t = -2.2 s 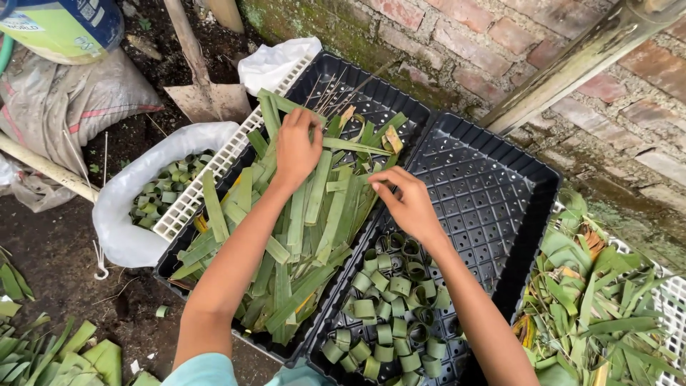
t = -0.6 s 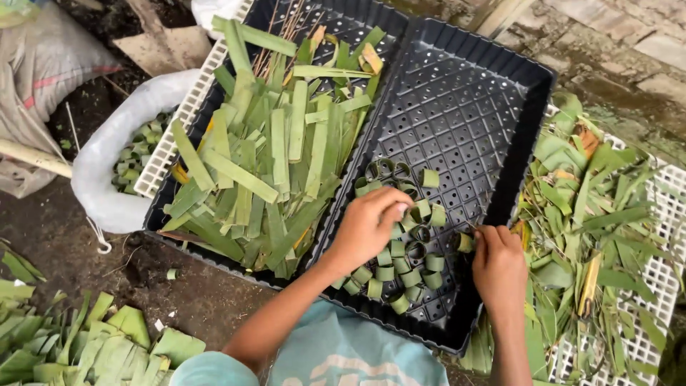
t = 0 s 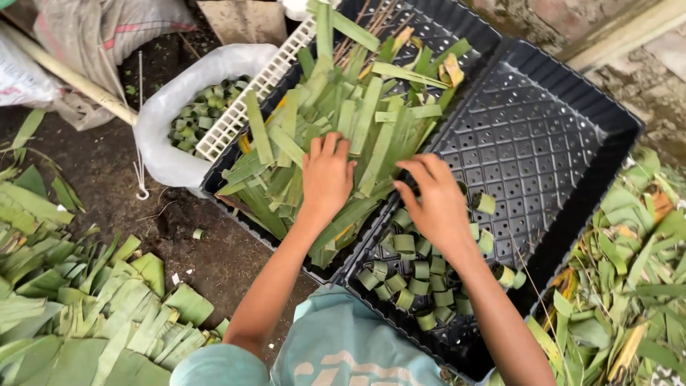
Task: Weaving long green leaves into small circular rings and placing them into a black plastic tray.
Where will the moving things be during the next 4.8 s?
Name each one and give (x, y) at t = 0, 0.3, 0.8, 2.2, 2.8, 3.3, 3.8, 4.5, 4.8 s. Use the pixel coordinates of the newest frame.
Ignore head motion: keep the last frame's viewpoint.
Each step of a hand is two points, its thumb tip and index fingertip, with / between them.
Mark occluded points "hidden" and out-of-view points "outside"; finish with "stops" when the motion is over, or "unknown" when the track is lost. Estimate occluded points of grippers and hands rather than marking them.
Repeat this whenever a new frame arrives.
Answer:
green leaf strip: hidden hidden hidden (516, 282) (500, 243) (501, 232) (512, 238) stops
left hand: (352, 165)/(349, 149) (354, 157)/(354, 144) (347, 147)/(351, 145) (514, 265)/(520, 258) (481, 229)/(496, 221) (481, 224)/(506, 211) (504, 247)/(511, 229) (500, 239)/(504, 237) (502, 232)/(508, 233)
right hand: (397, 185)/(399, 167) (364, 168)/(365, 156) (363, 162)/(370, 151) (561, 264)/(535, 243) (507, 247)/(508, 229) (500, 245)/(506, 242) (505, 246)/(499, 256) (539, 239)/(531, 249) (525, 255)/(509, 257)

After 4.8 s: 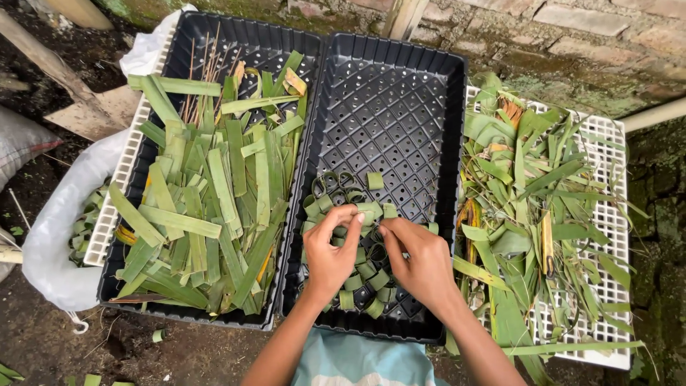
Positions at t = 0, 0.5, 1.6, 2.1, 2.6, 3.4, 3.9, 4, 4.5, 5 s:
thin wooden stick: (444, 245) (444, 251) (439, 250) (443, 255) (432, 246) hidden hidden hidden (472, 257) (472, 257)
green leaf strip: (370, 212) (357, 213) (346, 223) (360, 230) (375, 231) (340, 226) (329, 224) (329, 224) hidden hidden
left hand: (359, 214)/(362, 212) (350, 216)/(361, 213) (337, 225)/(350, 220) (358, 238)/(363, 232) (373, 239)/(378, 233) (335, 234)/(336, 218) (316, 228)/(324, 212) (305, 225)/(314, 216) (223, 235)/(221, 219) (224, 243)/(217, 224)
right hand: (386, 224)/(377, 232) (366, 219)/(362, 231) (355, 222)/(357, 233) (366, 234)/(366, 247) (400, 242)/(403, 249) (393, 227)/(397, 233) (372, 221)/(378, 199) (357, 219)/(360, 196) (254, 224)/(248, 212) (234, 200)/(224, 184)

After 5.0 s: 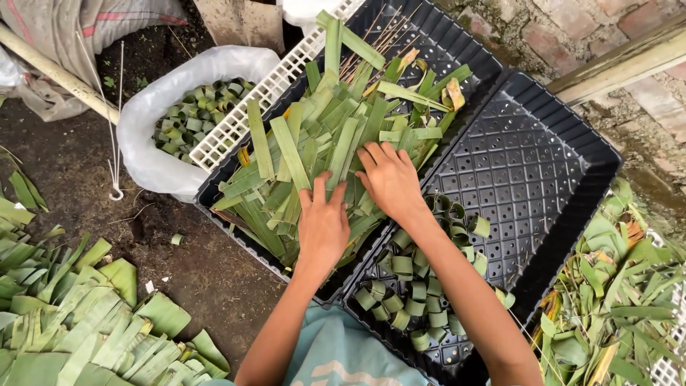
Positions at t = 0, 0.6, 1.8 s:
left hand: (340, 207)/(342, 186) (337, 195)/(339, 179) (461, 254)/(469, 250)
right hand: (359, 171)/(361, 152) (364, 164)/(369, 167) (476, 267)/(485, 256)

